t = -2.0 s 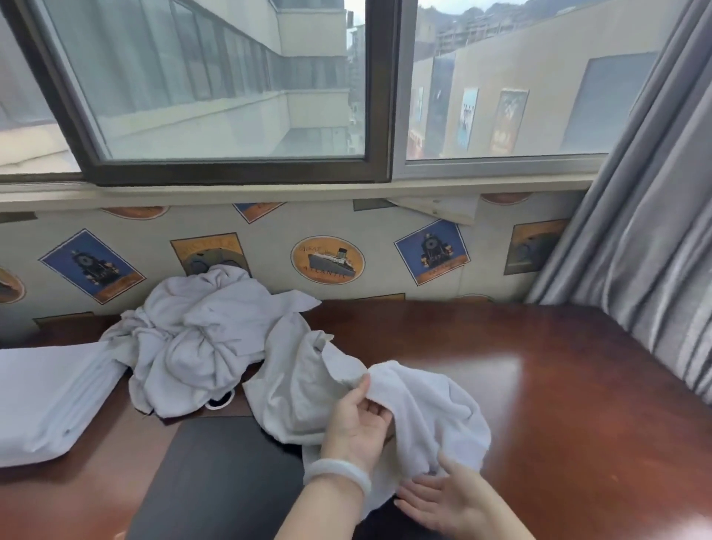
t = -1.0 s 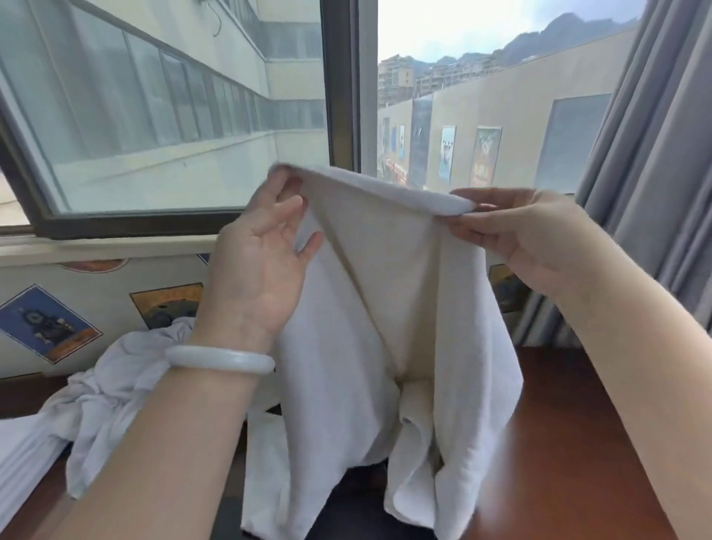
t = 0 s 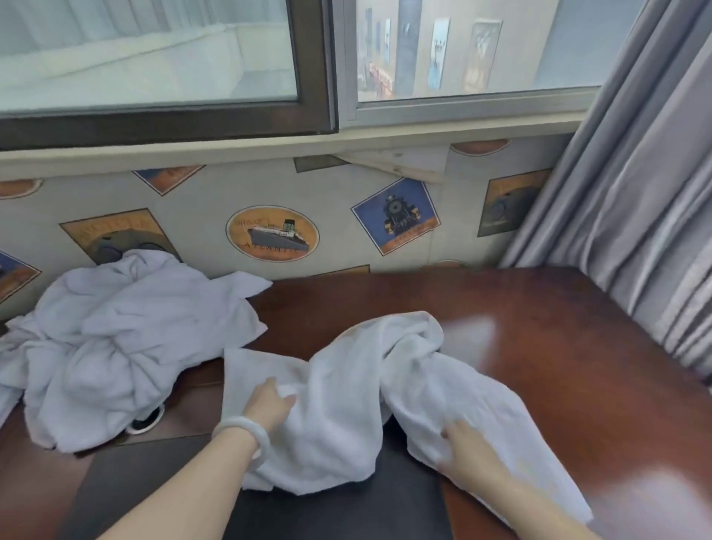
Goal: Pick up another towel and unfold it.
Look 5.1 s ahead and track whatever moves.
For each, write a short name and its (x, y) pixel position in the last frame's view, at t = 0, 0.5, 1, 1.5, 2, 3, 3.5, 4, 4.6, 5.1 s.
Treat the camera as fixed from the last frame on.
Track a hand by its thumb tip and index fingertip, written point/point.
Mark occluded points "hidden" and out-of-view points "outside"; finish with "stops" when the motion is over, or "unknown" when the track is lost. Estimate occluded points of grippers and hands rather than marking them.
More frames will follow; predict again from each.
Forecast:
white towel with embossed lettering: (384, 384) (389, 382) (374, 418) (378, 412) (366, 487) (336, 486) (355, 433) (331, 472) (308, 497) (287, 492)
left hand: (295, 391)/(269, 378) (255, 408)/(268, 393) (292, 508)/(309, 483) (277, 473)/(277, 471) (168, 508)/outside outside unknown
right hand: (436, 471)/(442, 453) (494, 381)/(479, 387) (437, 507)/(426, 473) (404, 506)/(421, 519) outside (372, 474)/(346, 474) (397, 352)/(402, 345) (460, 422)/(459, 413) (337, 440)/(325, 423) (343, 402)/(345, 403)

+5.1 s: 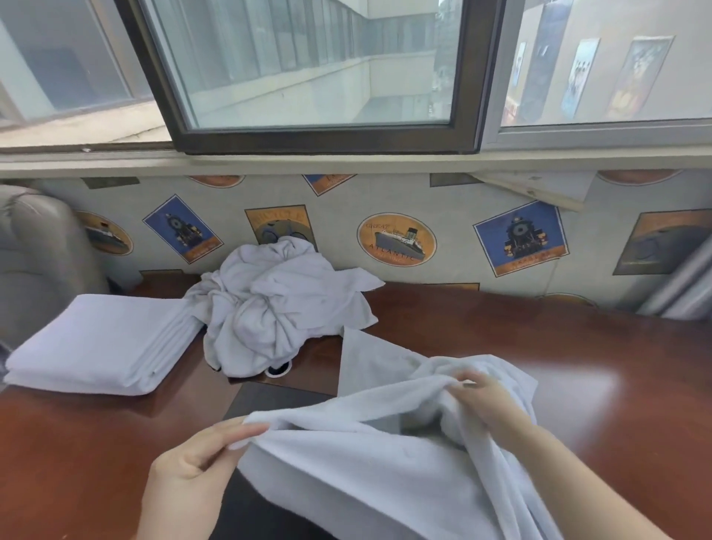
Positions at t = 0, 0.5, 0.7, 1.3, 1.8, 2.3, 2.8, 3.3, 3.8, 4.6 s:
white towel with embossed lettering: (406, 445) (411, 448) (411, 449) (426, 448) (504, 249) (581, 52) (590, 66) (547, 168) (490, 201) (485, 457)
left hand: (247, 447)/(267, 437) (259, 427)/(280, 417) (262, 425)/(282, 413) (273, 378)/(285, 367) (307, 128)/(326, 115) outside outside outside (353, 0)/outside (295, 472)/(291, 464)
right hand: (454, 394)/(455, 396) (446, 477)/(449, 447) (440, 424)/(434, 428) outside/(420, 516) (611, 179)/(624, 168) outside outside outside (699, 13)/(679, 7) outside

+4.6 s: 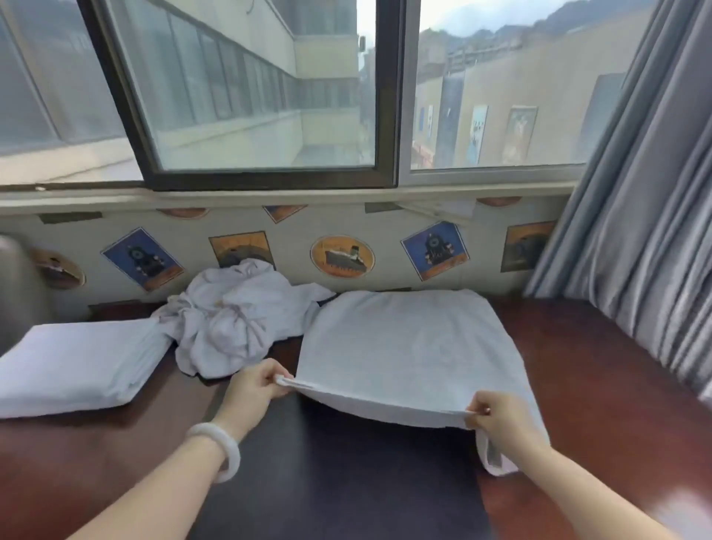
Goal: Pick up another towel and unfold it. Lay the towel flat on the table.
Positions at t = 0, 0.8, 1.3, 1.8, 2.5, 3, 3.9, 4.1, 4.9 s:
white towel with embossed lettering: (412, 362) (400, 447) (403, 440) (389, 433) (392, 436) (406, 437) (411, 450) stops
left hand: (292, 396)/(289, 388) outside (421, 525)/(416, 481) (405, 523)/(396, 482) (399, 525)/(391, 487) (398, 527)/(389, 487) (407, 532)/(399, 496) outside outside
right hand: (476, 430)/(480, 430) outside outside (440, 518)/(434, 485) (579, 497)/(574, 493) (611, 536)/(596, 521) outside outside outside/(489, 523)

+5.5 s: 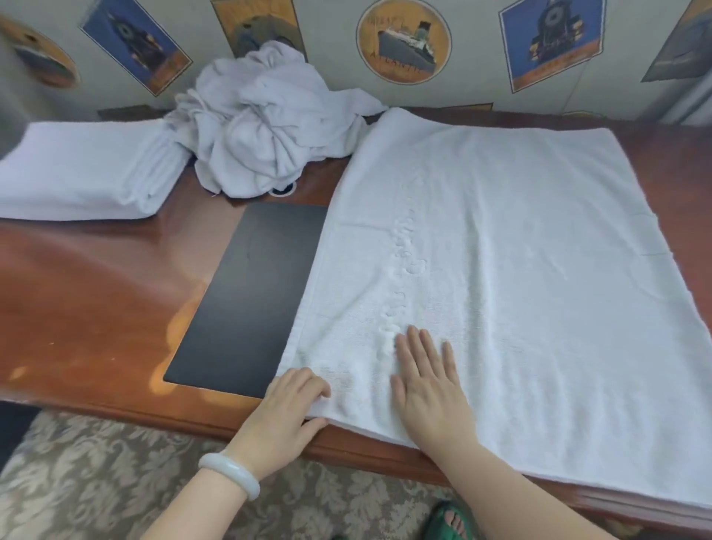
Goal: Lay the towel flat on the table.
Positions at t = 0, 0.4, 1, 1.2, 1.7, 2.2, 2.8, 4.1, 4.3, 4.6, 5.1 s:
white towel with embossed lettering: (489, 289) (479, 293) (474, 287) (474, 286) (473, 295) (470, 299) (479, 291) (474, 289) (479, 288) (472, 293) (474, 295)
left hand: (327, 419)/(330, 405) (290, 404)/(296, 416) (277, 361)/(265, 388) (281, 359)/(279, 384) (286, 395)/(297, 378) (280, 372)/(277, 402) (291, 372)/(270, 387) (476, 395)/(464, 343) (471, 393)/(465, 346) (468, 395)/(462, 354) (467, 394)/(462, 351)
right hand: (399, 375)/(406, 338) (399, 374)/(405, 335) (399, 374)/(406, 335) (399, 375)/(405, 336) (381, 416)/(380, 382) (437, 428)/(440, 436) (651, 435)/(660, 423) outside outside outside outside

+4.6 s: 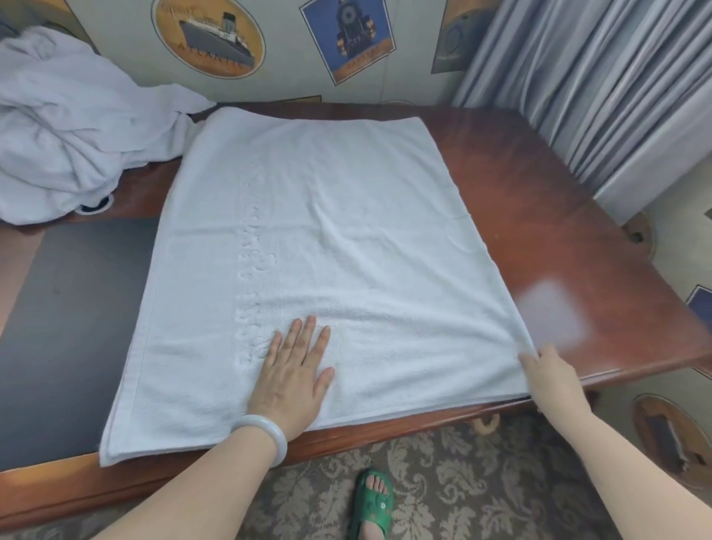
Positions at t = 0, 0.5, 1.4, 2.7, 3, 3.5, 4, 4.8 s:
white towel with embossed lettering: (317, 273) (319, 274) (337, 292) (331, 236) (314, 218) (288, 169) (288, 154) (309, 166)
left hand: (328, 366)/(320, 331) (328, 366)/(319, 329) (250, 398)/(247, 380) (229, 259)/(223, 241) (183, 246)/(170, 238) (191, 162)/(180, 167) (175, 129)/(178, 129) (212, 161)/(203, 149)
right hand: (526, 352)/(536, 366) (530, 400)/(523, 391) (370, 383)/(371, 355) (274, 259)/(277, 242) (308, 234)/(326, 226) (243, 171)/(252, 168) (243, 165)/(247, 158) (241, 178)/(245, 163)

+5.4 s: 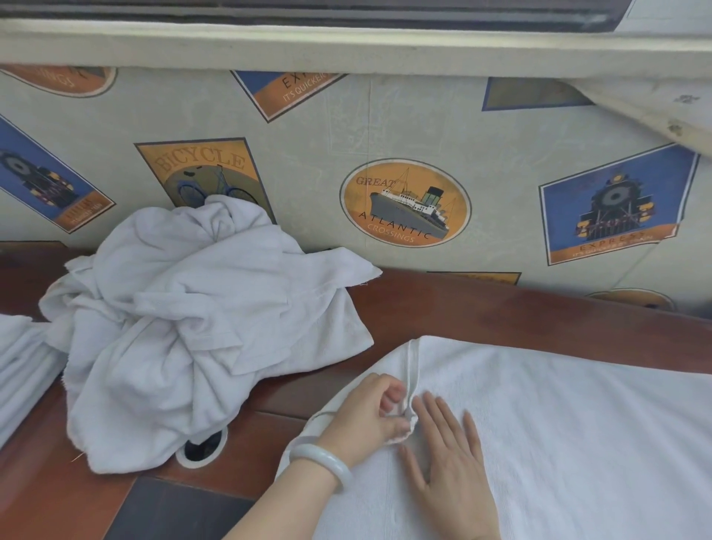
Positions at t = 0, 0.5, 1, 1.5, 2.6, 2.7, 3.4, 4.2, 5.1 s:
white towel with embossed lettering: (523, 462) (512, 451) (469, 420) (451, 410) (457, 417) (461, 421) (488, 447) (518, 500) (523, 478)
left hand: (408, 421)/(407, 390) (327, 325)/(327, 330) (330, 331)/(331, 333) (330, 333)/(332, 332) (341, 333)/(334, 331) (337, 336)/(333, 330) (336, 331)/(330, 331) (504, 446)/(488, 405) (505, 441)/(485, 399)
right hand: (404, 443)/(416, 400) (406, 435)/(410, 411) (388, 384)/(366, 338) (365, 356)/(373, 337) (366, 335)/(371, 337) (360, 337)/(376, 338) (478, 372)/(506, 359) (612, 483)/(635, 494) outside

